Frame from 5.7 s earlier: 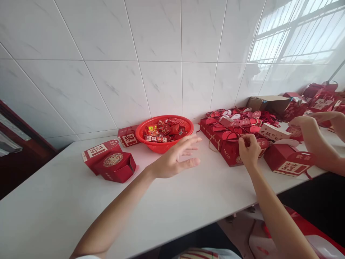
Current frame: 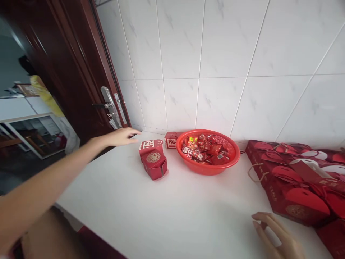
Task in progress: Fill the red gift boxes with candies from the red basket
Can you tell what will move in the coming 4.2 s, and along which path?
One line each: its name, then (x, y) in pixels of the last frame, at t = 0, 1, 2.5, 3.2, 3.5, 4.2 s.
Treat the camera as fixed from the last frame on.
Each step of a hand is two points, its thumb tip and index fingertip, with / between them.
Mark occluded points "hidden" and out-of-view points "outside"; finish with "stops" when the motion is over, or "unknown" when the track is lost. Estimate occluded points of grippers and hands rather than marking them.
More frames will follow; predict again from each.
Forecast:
red gift box with red cord handles: (172, 140) (171, 127) (207, 199) (204, 200) stops
left hand: (149, 137)/(148, 132) (166, 115)/(164, 120) (188, 186)/(198, 172) (205, 162)/(211, 162) (209, 168)/(222, 156) (212, 141)/(217, 140)
right hand: (253, 224)/(251, 220) (228, 182)/(224, 173) (215, 191)/(221, 179) (216, 136)/(217, 141) (223, 139)/(222, 139) (223, 136)/(222, 138)

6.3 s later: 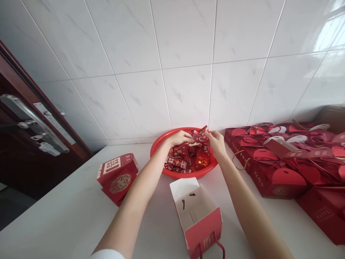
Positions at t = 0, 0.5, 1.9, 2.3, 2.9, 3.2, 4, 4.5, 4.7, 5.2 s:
left hand: (195, 143)/(194, 144) (193, 135)/(190, 138) (187, 156)/(191, 158) (186, 163)/(193, 163) (182, 163)/(186, 158) (194, 149)/(187, 148) (198, 132)/(198, 137) (194, 128)/(195, 137) (196, 131)/(197, 135) (196, 140)/(198, 133)
right hand: (204, 131)/(205, 134) (205, 130)/(206, 133) (201, 134)/(205, 135) (203, 139)/(203, 137) (202, 140)/(201, 138) (201, 140)/(200, 138) (197, 142)/(199, 138) (199, 140)/(199, 137) (201, 139)/(198, 135) (198, 134)/(201, 135)

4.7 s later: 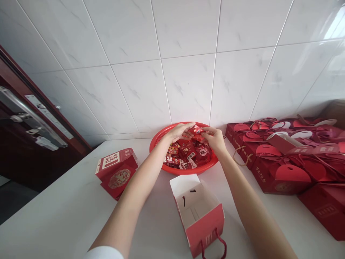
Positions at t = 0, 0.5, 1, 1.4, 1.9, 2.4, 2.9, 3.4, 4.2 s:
handful of red wrapped candies: (197, 132) (199, 133) (199, 134) (202, 135) stops
left hand: (197, 125)/(198, 130) (197, 135)/(199, 128) (193, 147)/(196, 144) (189, 162)/(187, 157) (201, 143)/(197, 142) (203, 139)/(200, 139) (183, 164)/(191, 162) (189, 146)/(194, 145) (196, 130)/(196, 126)
right hand: (202, 134)/(199, 130) (200, 129)/(202, 130) (200, 133)/(202, 133) (201, 135)/(201, 135) (205, 125)/(205, 127) (202, 128)/(202, 128) stops

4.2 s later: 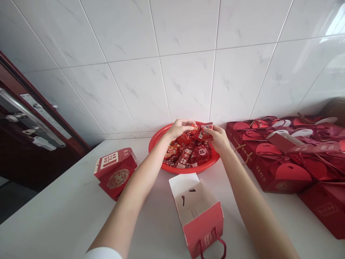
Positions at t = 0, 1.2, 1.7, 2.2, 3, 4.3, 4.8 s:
red gift box with red cord handles: (197, 214) (197, 214) (197, 214) (197, 214) (197, 214) (198, 216) (204, 220)
handful of red wrapped candies: (202, 132) (205, 133) (204, 133) (202, 133) (201, 127) (195, 157) (185, 185)
left hand: (195, 129)/(196, 125) (177, 154)/(183, 150) (184, 138)/(192, 139) (188, 130)/(190, 130) (195, 127)/(198, 124) (184, 181)/(186, 183) (181, 198)/(186, 192)
right hand: (202, 127)/(204, 126) (202, 127)/(204, 127) (202, 127)/(205, 127) (202, 127)/(204, 127) (204, 118)/(203, 118) (192, 150)/(195, 142) (184, 185)/(192, 184)

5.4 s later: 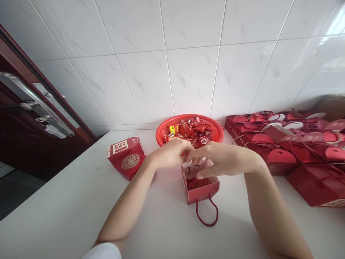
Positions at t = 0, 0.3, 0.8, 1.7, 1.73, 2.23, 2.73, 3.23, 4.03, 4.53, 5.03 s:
red gift box with red cord handles: (199, 183) (198, 182) (201, 182) (211, 187) (211, 187) (212, 184) (209, 185) (213, 189) (201, 195) (225, 190) (283, 188)
left hand: (187, 158)/(190, 165) (188, 155)/(194, 161) (196, 164)/(200, 160) (213, 185)/(212, 172) (213, 185)/(212, 172) (211, 184)/(213, 173) (208, 181)/(208, 172) (200, 174)/(206, 165) (216, 199)/(219, 155) (222, 186)/(218, 170) (210, 177)/(211, 160)
right hand: (198, 173)/(190, 170) (201, 165)/(191, 160) (215, 175)/(211, 169) (223, 172)/(215, 172) (224, 172)/(215, 172) (230, 164)/(229, 175) (250, 177)/(248, 179) (219, 186)/(215, 182) (202, 168)/(207, 176) (224, 168)/(226, 175) (312, 157)/(315, 165)

